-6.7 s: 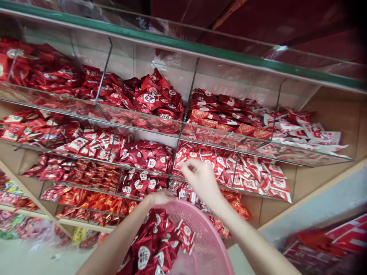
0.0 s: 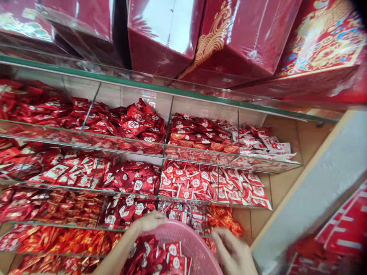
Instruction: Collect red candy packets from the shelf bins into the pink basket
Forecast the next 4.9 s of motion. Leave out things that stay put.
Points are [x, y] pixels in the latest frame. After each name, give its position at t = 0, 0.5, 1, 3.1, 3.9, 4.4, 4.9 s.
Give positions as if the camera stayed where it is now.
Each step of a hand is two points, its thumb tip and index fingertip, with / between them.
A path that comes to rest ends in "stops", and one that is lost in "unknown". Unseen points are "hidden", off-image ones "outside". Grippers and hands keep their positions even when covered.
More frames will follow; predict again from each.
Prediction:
pink plastic basket: [169, 258] [169, 265] [170, 269] [163, 274] outside outside outside
red and white candy packet: hidden hidden [202, 193] [189, 272] [177, 261] stops
left hand: [170, 220]/[161, 227] [171, 220]/[162, 228] [170, 220]/[163, 229] [168, 224]/[160, 233] [171, 227]/[160, 234] stops
right hand: [214, 230]/[211, 232] [204, 188]/[206, 195] [208, 184]/[208, 190] [198, 268]/outside [187, 256]/[186, 262] [194, 244]/[194, 248] [211, 179]/[207, 178]

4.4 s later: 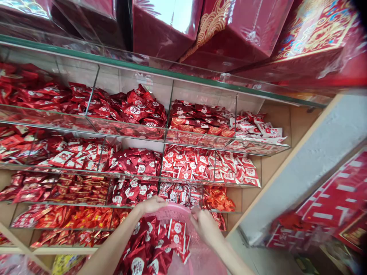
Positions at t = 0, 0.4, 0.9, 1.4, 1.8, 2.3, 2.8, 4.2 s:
pink plastic basket: [171, 248] [171, 245] [172, 239] [172, 236] [171, 232] [171, 239] [169, 255] [172, 247]
red and white candy packet: hidden hidden hidden hidden hidden [196, 158] [184, 205] [178, 224]
right hand: [192, 215]/[192, 218] [208, 161]/[204, 160] [195, 153]/[195, 151] [194, 151]/[193, 150] [195, 152]/[196, 155] [198, 153]/[197, 155] [196, 206]/[194, 211] [187, 224]/[185, 231]

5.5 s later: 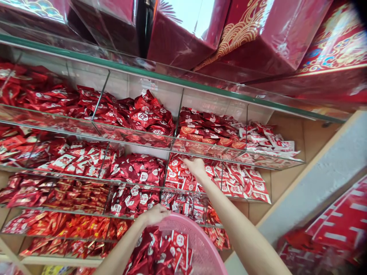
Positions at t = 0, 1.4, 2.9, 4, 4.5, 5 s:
pink plastic basket: [174, 254] [174, 273] [173, 264] outside outside [172, 273]
red and white candy packet: [182, 160] [182, 240] [175, 237] stops
red and white candy packet: hidden hidden [196, 175] [188, 230] [192, 235] [185, 232]
right hand: [184, 159]/[185, 166] [187, 226]/[186, 233] [192, 169]/[193, 171] [195, 225]/[199, 233] [198, 228]/[199, 235] [185, 217]/[182, 221]

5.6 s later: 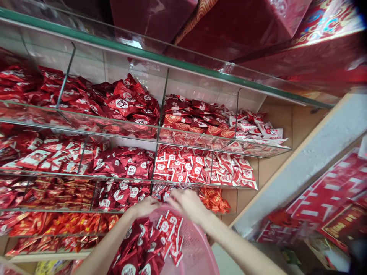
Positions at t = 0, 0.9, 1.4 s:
pink plastic basket: [162, 247] [162, 252] [162, 260]
right hand: [168, 199]/[171, 200] [195, 155]/[195, 157] [194, 154]/[197, 156]

